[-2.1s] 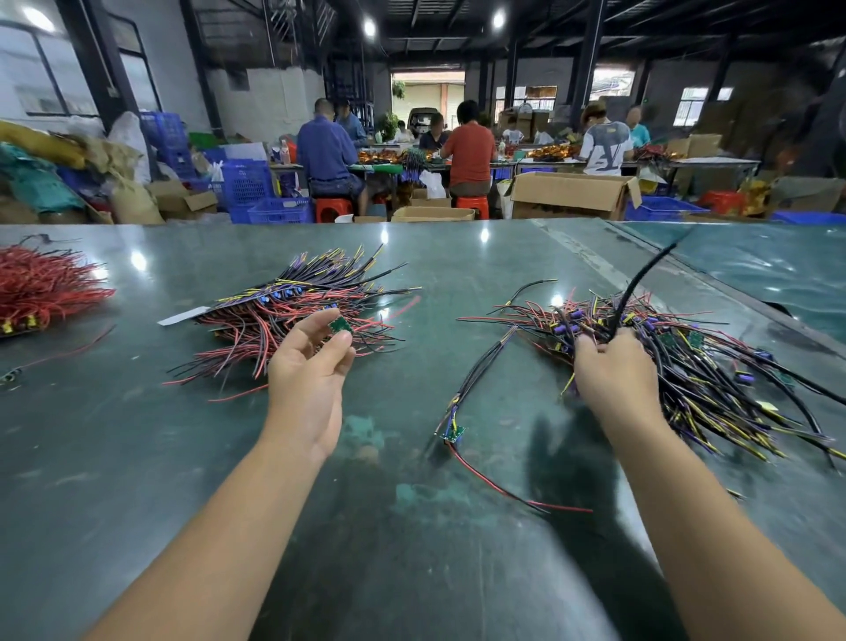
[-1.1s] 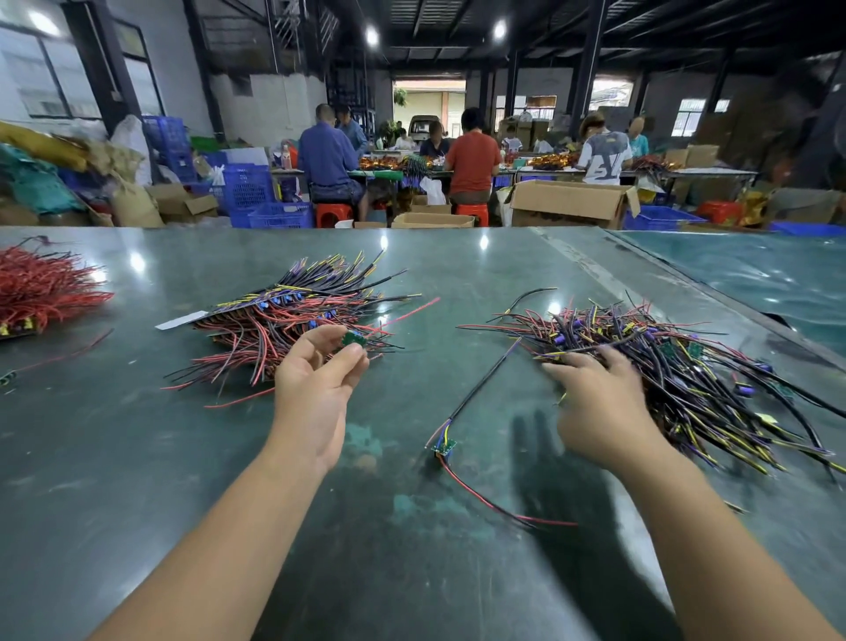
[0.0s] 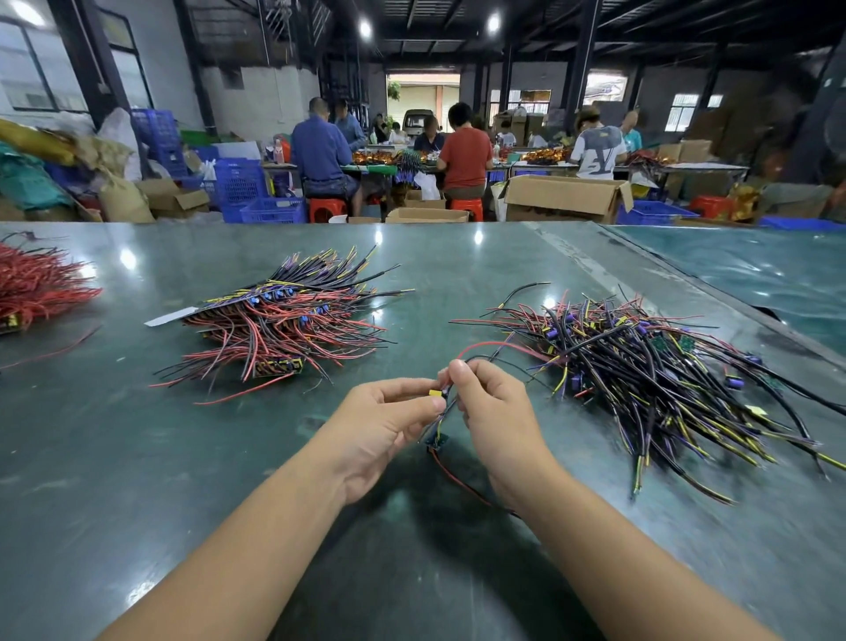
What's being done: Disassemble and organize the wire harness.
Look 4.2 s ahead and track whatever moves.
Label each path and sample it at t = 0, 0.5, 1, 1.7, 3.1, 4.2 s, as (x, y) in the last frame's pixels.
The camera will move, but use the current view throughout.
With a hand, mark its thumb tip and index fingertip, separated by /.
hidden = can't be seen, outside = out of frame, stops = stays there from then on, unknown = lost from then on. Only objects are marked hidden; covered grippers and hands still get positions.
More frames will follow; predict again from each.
small circuit board with red and black wires: (439, 394) (450, 422) (443, 430) (433, 381) hidden hidden
small circuit board with red and black wires: (434, 443) (434, 443) (434, 443) (434, 443) (425, 429) (436, 377)
left hand: (443, 407)/(448, 388) (462, 443)/(464, 431) (447, 451)/(458, 441) (437, 396)/(439, 382) (426, 420)/(439, 417) (419, 371)/(422, 367)
right hand: (454, 363)/(439, 387) (532, 325)/(523, 329) (540, 330)/(531, 338) (439, 369)/(427, 357) (526, 367)/(528, 354) (441, 382)/(421, 394)

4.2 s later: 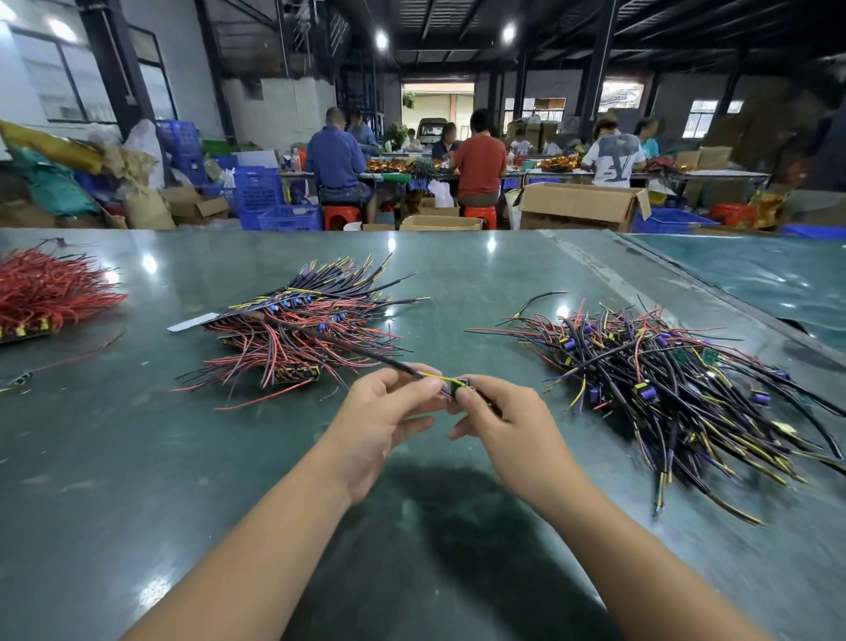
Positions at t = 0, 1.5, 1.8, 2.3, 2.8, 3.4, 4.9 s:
small circuit board with red and black wires: (456, 387) (492, 371) (528, 355) (537, 351) (459, 407) (437, 419) (443, 406)
left hand: (437, 380)/(440, 376) (450, 398)/(473, 398) (515, 309)/(526, 305) (562, 267)/(599, 295) (464, 388)/(492, 406) (448, 404)/(464, 401) (333, 339)/(337, 345)
right hand: (458, 391)/(439, 403) (499, 370)/(464, 375) (533, 352)/(504, 354) (531, 348)/(514, 348) (456, 422)/(446, 365) (484, 407)/(465, 409) (448, 406)/(440, 399)

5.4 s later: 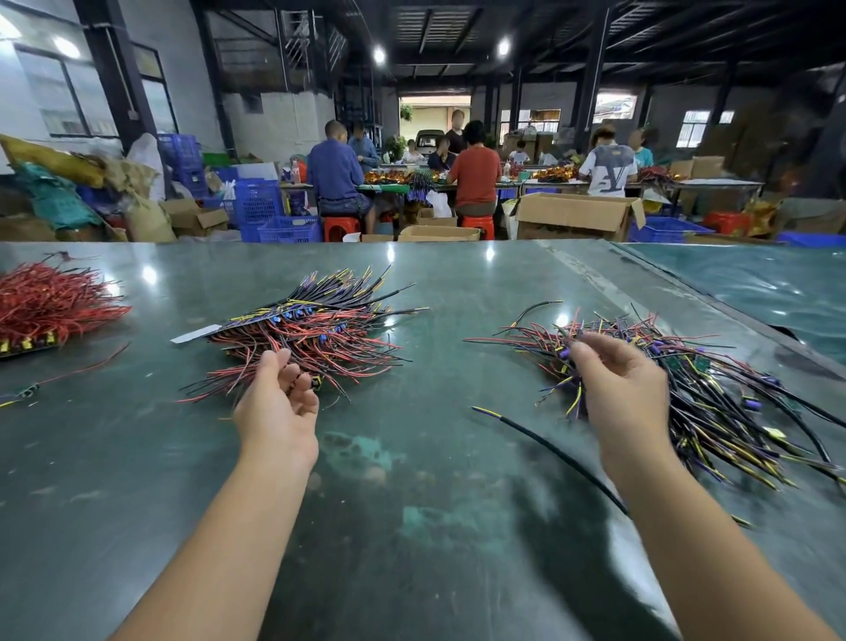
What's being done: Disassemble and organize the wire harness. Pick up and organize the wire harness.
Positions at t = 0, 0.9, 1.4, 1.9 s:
left hand: (274, 352)/(292, 350) (269, 340)/(270, 321) (295, 314)/(278, 306) (289, 297)/(277, 298)
right hand: (574, 349)/(574, 338) (494, 438)/(466, 443) (477, 439)/(449, 434) (474, 440)/(446, 445)

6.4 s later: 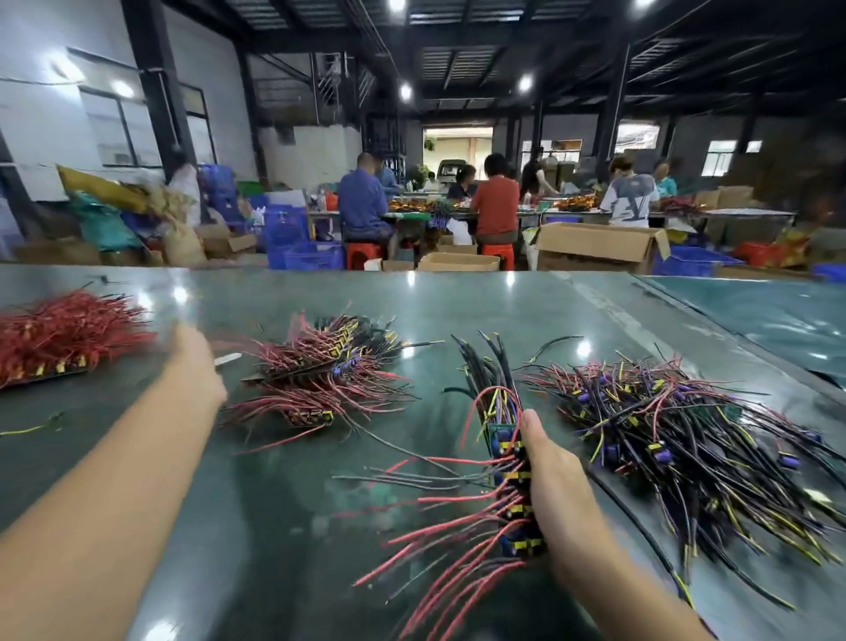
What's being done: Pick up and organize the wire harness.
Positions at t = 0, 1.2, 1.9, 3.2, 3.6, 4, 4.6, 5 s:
panel of wired circuit boards: (512, 486) (481, 466) (496, 472) (408, 449) (364, 459) (348, 463) stops
small circuit board with red wire and black cable: hidden hidden hidden hidden hidden hidden (511, 476) (569, 440)
circuit board piece with purple capacitors and wires: hidden hidden hidden (604, 462) (593, 451) (493, 472) (471, 477) (406, 425)
left hand: (195, 319)/(212, 335) (482, 477)/(459, 449) (475, 462)/(457, 449) (385, 436)/(392, 431) (330, 439)/(294, 415) (485, 471)/(487, 460) (480, 487)/(480, 445) (420, 438)/(421, 385)
right hand: (526, 409)/(490, 464) (526, 407)/(535, 470) (571, 405)/(548, 460) (669, 411)/(599, 431) (642, 392)/(588, 415) (508, 414)/(492, 450) (500, 409)/(496, 469) (595, 384)/(562, 432)

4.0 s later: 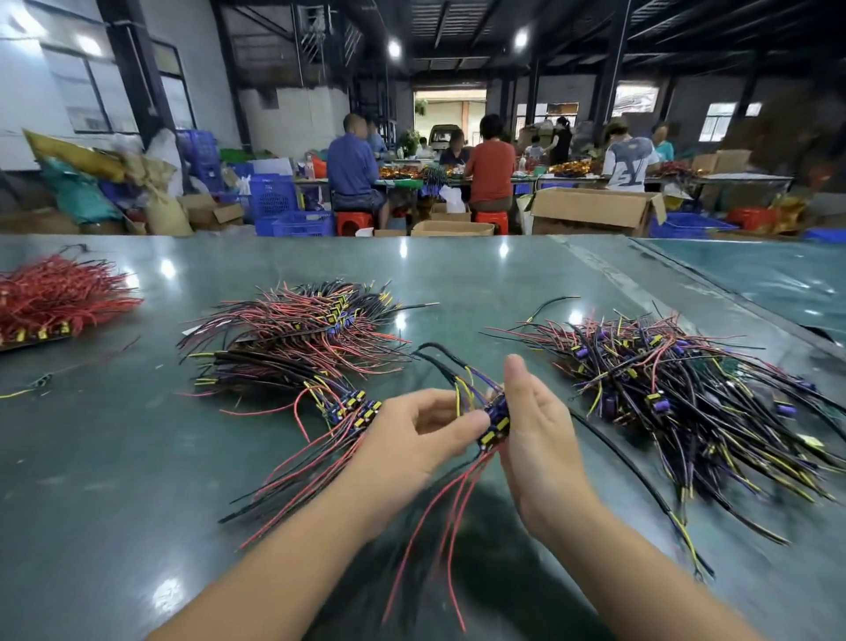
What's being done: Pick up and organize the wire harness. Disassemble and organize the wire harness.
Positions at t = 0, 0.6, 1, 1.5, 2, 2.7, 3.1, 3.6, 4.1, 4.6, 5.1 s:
small circuit board with red wire and black cable: hidden (510, 426) (572, 386) (500, 394) (430, 406) (465, 394) (443, 394) (388, 381) (401, 387) hidden hidden
circuit board piece with purple capacitors and wires: (493, 422) (470, 427) (404, 379) hidden hidden hidden hidden hidden hidden hidden hidden
left hand: (485, 420)/(486, 411) (481, 436)/(480, 397) (418, 391)/(418, 338) (500, 446)/(464, 458) (417, 372)/(417, 435) (306, 352)/(349, 372) (435, 370)/(460, 384) (419, 384)/(421, 370) (415, 380)/(414, 377) (328, 354)/(337, 335) (365, 389)/(372, 370)
right hand: (509, 362)/(491, 401) (500, 361)/(495, 420) (600, 328)/(564, 379) (501, 357)/(500, 386) (432, 413)/(441, 413) (470, 388)/(464, 392) (455, 390)/(458, 391) (476, 379)/(460, 382) (465, 386)/(448, 395) (542, 370)/(538, 389) (534, 404)/(536, 422)

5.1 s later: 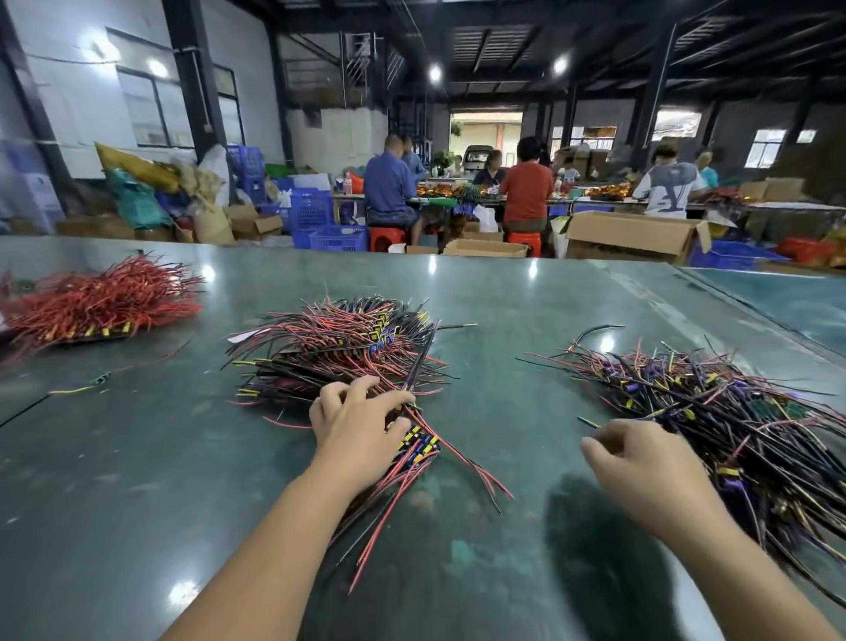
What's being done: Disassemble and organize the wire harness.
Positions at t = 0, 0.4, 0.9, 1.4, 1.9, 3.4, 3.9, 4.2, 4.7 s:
circuit board piece with purple capacitors and wires: hidden (400, 359) (475, 386) (504, 437) (505, 449) (492, 422) (504, 401) (506, 401) (491, 411)
left hand: (405, 408)/(412, 390) (397, 365)/(406, 363) (469, 399)/(476, 384) (499, 438)/(498, 431) (500, 447)/(509, 442) (482, 395)/(502, 399) (375, 352)/(393, 352) (363, 359)/(387, 358) (486, 414)/(497, 402)
right hand: (583, 438)/(585, 458) (530, 449)/(517, 448) (510, 416)/(492, 404) (504, 434)/(496, 422) (511, 450)/(497, 437) (507, 421)/(491, 401) (538, 406)/(521, 400) (541, 408)/(524, 401) (525, 415)/(501, 404)

